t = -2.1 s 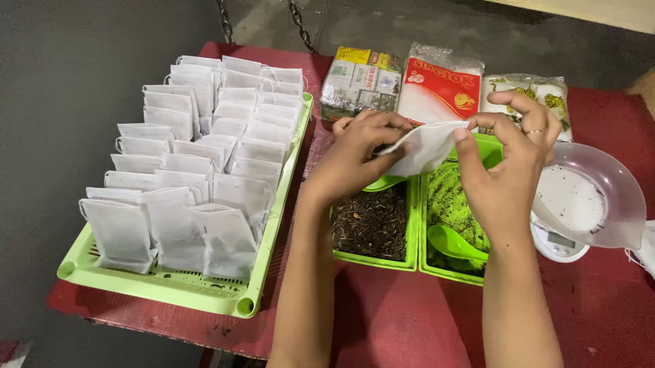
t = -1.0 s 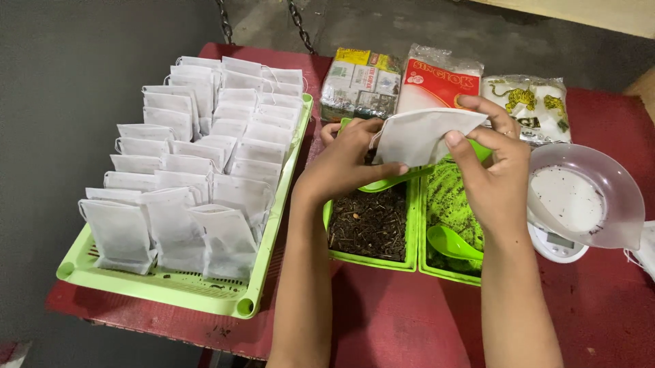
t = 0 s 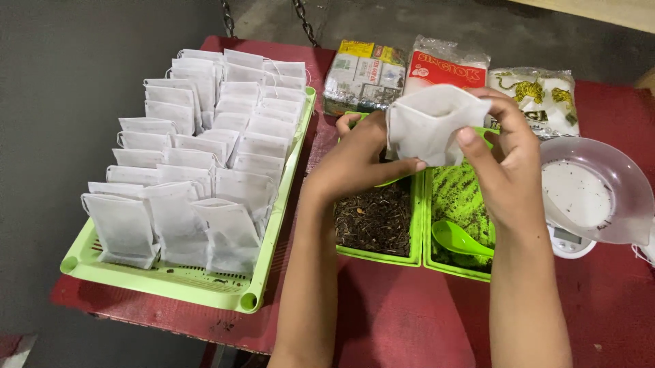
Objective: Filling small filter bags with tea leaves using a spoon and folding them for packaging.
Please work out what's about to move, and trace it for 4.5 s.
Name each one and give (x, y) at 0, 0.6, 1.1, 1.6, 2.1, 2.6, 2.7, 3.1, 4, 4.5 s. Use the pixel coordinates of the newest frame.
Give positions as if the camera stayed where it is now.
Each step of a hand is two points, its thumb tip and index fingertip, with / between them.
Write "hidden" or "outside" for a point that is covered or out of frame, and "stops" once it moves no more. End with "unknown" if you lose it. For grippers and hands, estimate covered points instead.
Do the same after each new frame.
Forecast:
white drawstring filter bag: (435, 126) (446, 111) (450, 108) (435, 114) (434, 130) (440, 130) (441, 127) (458, 105) (426, 125) (433, 122)
left hand: (420, 169)/(422, 137) (416, 164)/(414, 151) (419, 159)/(418, 155) (414, 155)/(411, 136) (421, 150)/(397, 147) (419, 142)/(407, 139) (426, 143)/(400, 145) (430, 174)/(424, 121) (416, 174)/(400, 152) (425, 151)/(408, 147)
right hand: (463, 129)/(469, 99) (437, 146)/(433, 142) (430, 150)/(434, 146) (424, 154)/(426, 152) (435, 147)/(438, 138) (455, 135)/(457, 131) (448, 136)/(450, 117) (449, 140)/(450, 133) (430, 152)/(427, 138) (439, 141)/(432, 143)

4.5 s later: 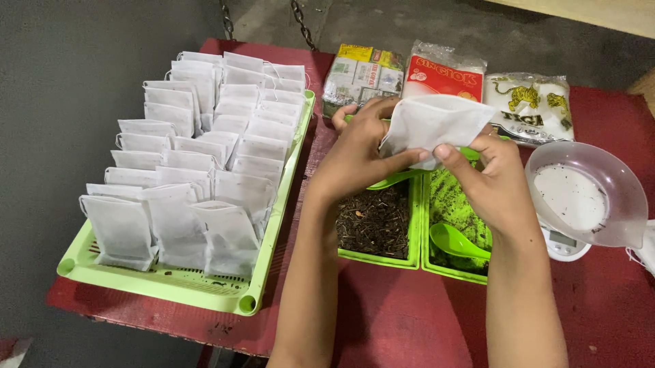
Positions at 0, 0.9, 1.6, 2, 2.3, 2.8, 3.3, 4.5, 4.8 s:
white drawstring filter bag: (432, 127) (421, 118) (430, 113) (438, 117) (430, 109) (446, 116) (450, 120) (442, 127) (422, 148)
left hand: (424, 156)/(407, 152) (421, 133)/(414, 133) (417, 141)/(416, 124) (419, 135)/(411, 130) (413, 131)/(402, 133) (420, 141)/(411, 145) (421, 142)/(401, 146) (410, 156)/(391, 151) (410, 147)/(410, 139)
right hand: (438, 146)/(431, 148) (424, 163)/(432, 132) (430, 151)/(430, 146) (426, 152)/(431, 132) (429, 150)/(433, 135) (438, 145)/(433, 134) (440, 144)/(438, 139) (439, 145)/(437, 143) (425, 156)/(428, 140)

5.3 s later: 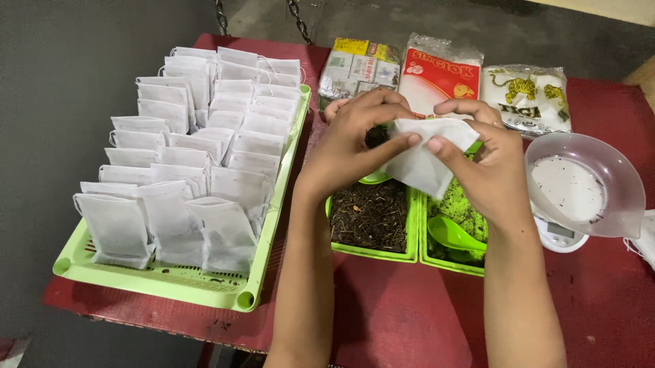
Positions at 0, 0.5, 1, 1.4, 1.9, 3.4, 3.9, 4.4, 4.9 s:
white drawstring filter bag: (427, 153) (427, 150) (424, 147) (431, 150) (425, 147) (414, 157) (414, 144) (406, 145) (380, 132)
left hand: (417, 138)/(417, 122) (423, 146)/(425, 127) (418, 130)/(415, 125) (423, 141)/(425, 125) (413, 126)/(411, 126) (404, 136)/(394, 138) (426, 192)/(428, 122) (394, 173)/(404, 151) (359, 162)/(365, 139)
right hand: (430, 141)/(432, 137) (432, 140)/(438, 134) (426, 149)/(432, 148) (432, 141)/(438, 133) (428, 148)/(436, 122) (437, 137)/(443, 129) (442, 144)/(442, 131) (441, 137)/(442, 128) (431, 170)/(443, 171)

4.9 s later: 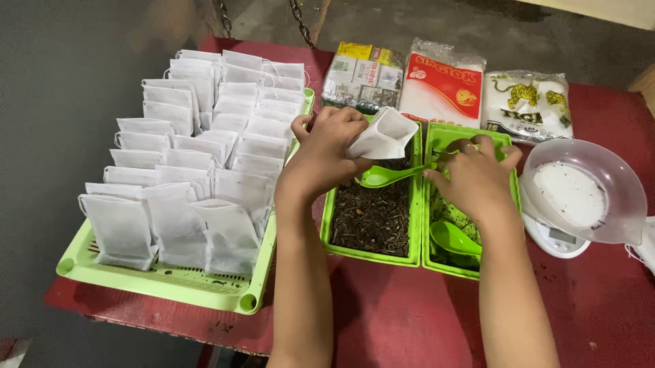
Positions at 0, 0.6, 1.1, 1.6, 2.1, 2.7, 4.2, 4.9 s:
white drawstring filter bag: (383, 136) (391, 138) (371, 132) (370, 130) (369, 131) (367, 131) (356, 153) (381, 146)
green plastic spoon: (385, 177) (385, 169) (386, 164) (387, 195) (385, 161) (393, 186) (431, 158) (425, 119)
left hand: (362, 165)/(368, 142) (371, 166)/(369, 150) (356, 163)/(358, 143) (352, 158)/(359, 147) (356, 157)/(352, 150) (350, 164)/(346, 150) (326, 184)/(330, 179) (371, 174)/(358, 165)
right hand: (433, 174)/(445, 175) (405, 175)/(409, 173) (413, 166)/(414, 163) (408, 180)/(411, 176) (397, 169)/(399, 166) (415, 174)/(415, 179) (497, 131)/(489, 142) (473, 127)/(467, 118)

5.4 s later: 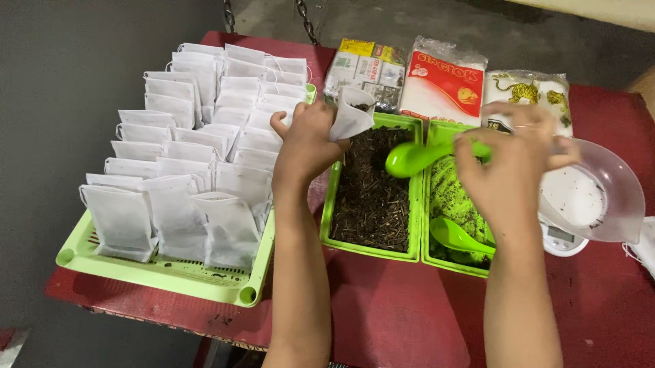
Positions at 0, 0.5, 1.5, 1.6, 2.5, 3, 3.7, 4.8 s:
white drawstring filter bag: (351, 114) (392, 115) (419, 131) (419, 127) (419, 112) (431, 114) (433, 109) (421, 146)
green plastic spoon: (422, 155) (387, 178) stops
left hand: (344, 146)/(336, 132) (389, 141)/(384, 129) (407, 146)/(404, 134) (408, 142)/(405, 126) (409, 154)/(405, 136) (409, 167)/(389, 150) (412, 156)/(398, 148) (406, 143)/(407, 150)
right hand: (460, 135)/(454, 141) (402, 152)/(416, 140) (443, 143)/(455, 118) (423, 157)/(432, 131) (414, 168)/(422, 141) (418, 148)/(421, 137) (419, 154)/(428, 131) (441, 137)/(441, 128)

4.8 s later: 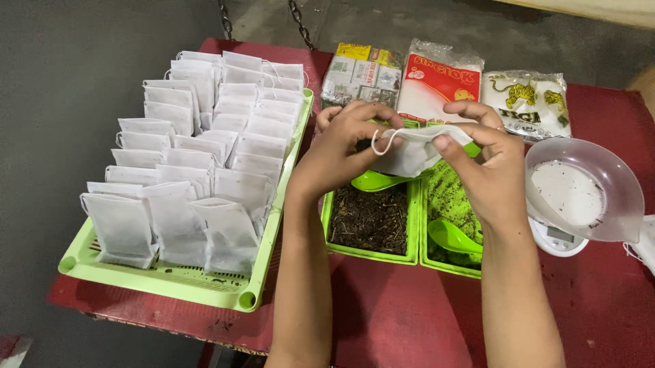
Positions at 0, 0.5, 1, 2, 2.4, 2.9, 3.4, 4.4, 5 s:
white drawstring filter bag: (414, 149) (416, 145) (425, 132) (427, 123) (441, 130) (434, 125) (421, 141) (410, 135) (414, 109)
left hand: (400, 146)/(402, 153) (404, 151)/(398, 151) (400, 137)/(393, 137) (393, 132)/(388, 143) (409, 140)/(395, 140) (410, 141)/(395, 146) (408, 142)/(396, 152) (386, 148)/(368, 145) (384, 111)/(376, 117)
right hand: (434, 139)/(435, 131) (431, 144)/(425, 136) (420, 152)/(424, 155) (430, 136)/(430, 119) (425, 144)/(431, 127) (418, 147)/(420, 130) (431, 143)/(428, 136) (428, 147)/(426, 141) (437, 123)/(440, 125)

